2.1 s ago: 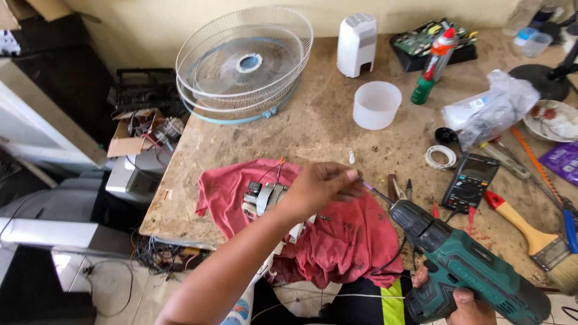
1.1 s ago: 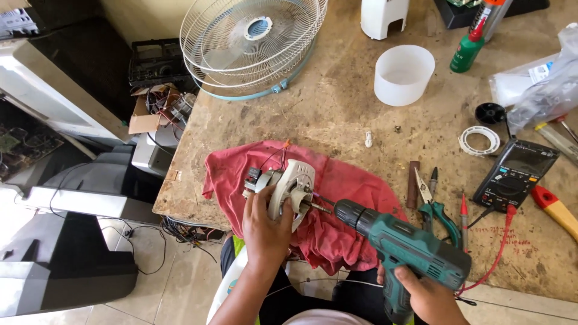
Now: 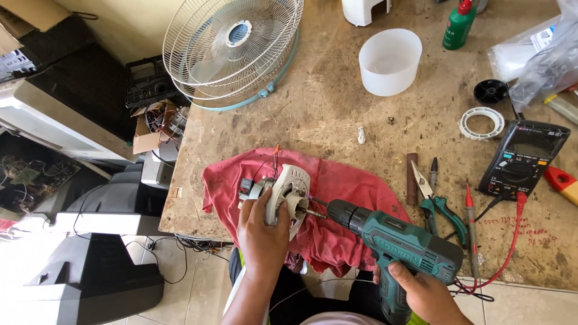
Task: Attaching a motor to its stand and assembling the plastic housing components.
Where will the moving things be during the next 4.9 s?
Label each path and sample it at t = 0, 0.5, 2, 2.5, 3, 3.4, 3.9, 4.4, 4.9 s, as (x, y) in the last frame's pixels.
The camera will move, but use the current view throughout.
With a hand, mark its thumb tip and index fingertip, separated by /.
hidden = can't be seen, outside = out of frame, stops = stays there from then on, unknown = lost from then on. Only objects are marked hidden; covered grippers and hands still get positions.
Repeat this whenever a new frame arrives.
green cordless drill: (402, 246) (401, 232) (439, 220) (456, 165) (464, 160) (505, 217) (500, 259) (437, 298) (409, 269)
fan motor with white stand: (282, 196) (279, 197) (279, 199) (268, 201) (259, 205) (258, 210) (258, 210) (263, 210) (274, 205)
left hand: (283, 204)/(268, 190) (280, 204)/(267, 191) (279, 206)/(264, 191) (290, 221)/(276, 208) (286, 223)/(276, 212) (314, 179)/(331, 166) (319, 196)/(323, 192) (285, 244)/(264, 224) (271, 235)/(261, 230)
right hand: (394, 262)/(386, 272) (394, 244)/(383, 258) (432, 228)/(412, 240) (438, 168)/(446, 153) (443, 164)/(452, 149) (512, 242)/(457, 227) (515, 274)/(463, 246) (412, 312)/(441, 309) (392, 285)/(378, 296)

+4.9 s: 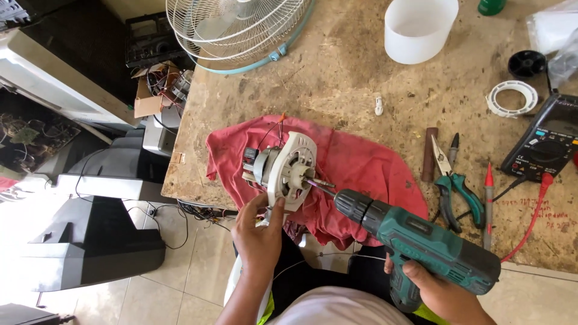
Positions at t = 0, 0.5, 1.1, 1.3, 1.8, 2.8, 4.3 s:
green cordless drill: (420, 244) (401, 242) (407, 228) (407, 222) (413, 217) (552, 224) (533, 226)
fan motor with white stand: (284, 173) (283, 176) (280, 174) (278, 174) (278, 174) (266, 168) (266, 168)
left hand: (281, 203)/(270, 197) (279, 207)/(269, 202) (279, 206)/(268, 202) (279, 206)/(268, 203) (282, 205)/(270, 201) (365, 131)/(371, 120) (410, 105)/(418, 104)
right hand: (401, 258)/(385, 268) (382, 261)/(373, 251) (383, 245)/(380, 252) (390, 237)/(383, 258) (400, 232)/(400, 215) (544, 232)/(554, 230) (523, 233)/(497, 272)

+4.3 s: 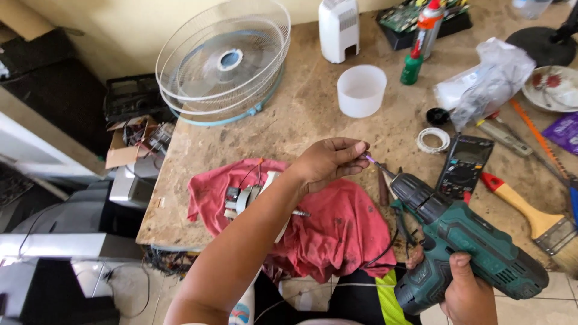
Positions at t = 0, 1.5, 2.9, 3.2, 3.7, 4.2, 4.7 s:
green cordless drill: (465, 239) (371, 272) (342, 260) (340, 259) (359, 246) (350, 236) (342, 243)
fan motor with white stand: (251, 200) (241, 217) (245, 220) (246, 220) stops
left hand: (361, 148)/(367, 147) (258, 251)/(213, 222) (260, 255)/(215, 226) (259, 254)/(216, 226) stops
right hand: (460, 245)/(449, 283) (358, 296)/(355, 282) (323, 295)/(319, 267) (324, 294)/(322, 266) (347, 283)/(352, 261) (335, 270)/(337, 245) (328, 271)/(324, 250)

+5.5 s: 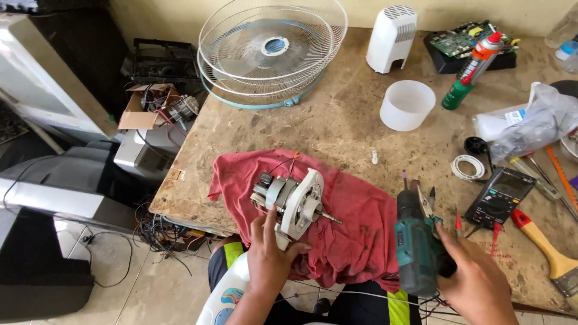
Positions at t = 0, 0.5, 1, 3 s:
green cordless drill: (417, 246) (413, 232) (414, 224) (414, 224)
fan motor with white stand: (293, 206) (292, 207) (292, 207) (286, 218)
white vented motor cover: (391, 39) (391, 39) (391, 39) (405, 17)
red cloth: (334, 230) (326, 229) (323, 224) (328, 228)
left hand: (311, 245)/(272, 208) (237, 182)/(227, 171) (223, 184)/(229, 178) (261, 247)/(267, 240)
right hand: (433, 274)/(438, 223) (427, 255)/(423, 211) (334, 244)/(341, 223) (418, 19)/outside

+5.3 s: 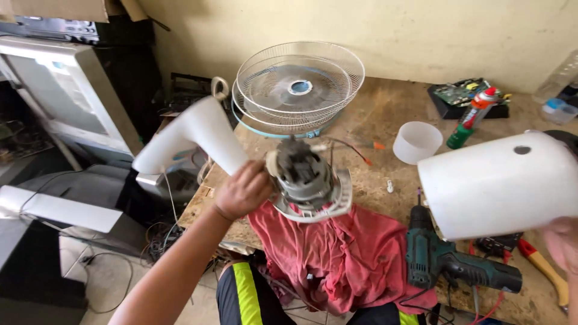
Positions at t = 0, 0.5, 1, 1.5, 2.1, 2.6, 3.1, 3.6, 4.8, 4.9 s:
fan motor with white stand: (294, 181) (306, 206) (295, 209) (281, 203) (294, 199) (300, 196) (298, 206) (300, 199) (282, 193) (284, 195)
white vented motor cover: (497, 185) (404, 168) (357, 155) (357, 154) (357, 154) (357, 154) (359, 161) (373, 157) (347, 174) (339, 174)
left hand: (272, 186)/(268, 185) (286, 202)/(285, 199) (279, 210)/(278, 206) (279, 203)/(278, 198) (277, 185)/(265, 189) (280, 187)/(264, 189) (281, 185)/(266, 186) (284, 182)/(266, 182) stops
right hand: (545, 213)/(550, 175) (420, 162)/(441, 141) (340, 159)/(363, 126) (283, 219)/(279, 180) (329, 186)/(322, 166) (335, 209)/(331, 203) (381, 150)/(348, 152) (411, 168)/(371, 142) (364, 181)/(364, 133) (355, 183)/(356, 126)

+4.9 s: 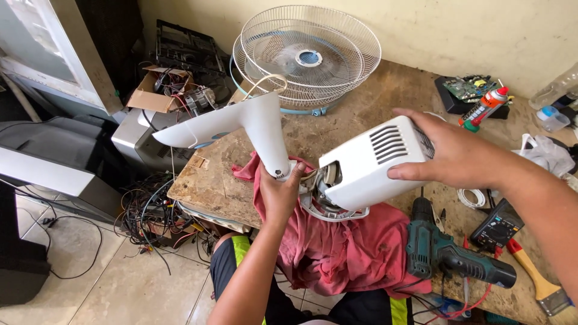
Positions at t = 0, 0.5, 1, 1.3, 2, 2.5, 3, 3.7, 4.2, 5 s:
fan motor with white stand: (295, 176) (290, 176) (293, 176) (298, 176) (326, 188) (328, 191) (329, 191) (327, 187) stops
white vented motor cover: (374, 162) (347, 177) (370, 175) (361, 181) (431, 130) (406, 135) stops
left hand: (304, 165)/(278, 159) (303, 163)/(286, 162) (311, 167)/(291, 162) (313, 167)/(292, 161) (307, 164)/(291, 161) (307, 164)/(289, 159) (309, 162)/(293, 161) (304, 158)/(289, 157) stops
right hand: (393, 175)/(394, 111) (338, 182)/(362, 114) (374, 176)/(400, 117) (359, 208)/(378, 127) (425, 155)/(460, 100) (398, 173)/(401, 159) (392, 205)/(384, 191) (378, 179)/(371, 170) (376, 178)/(369, 179) (374, 205)/(369, 185)

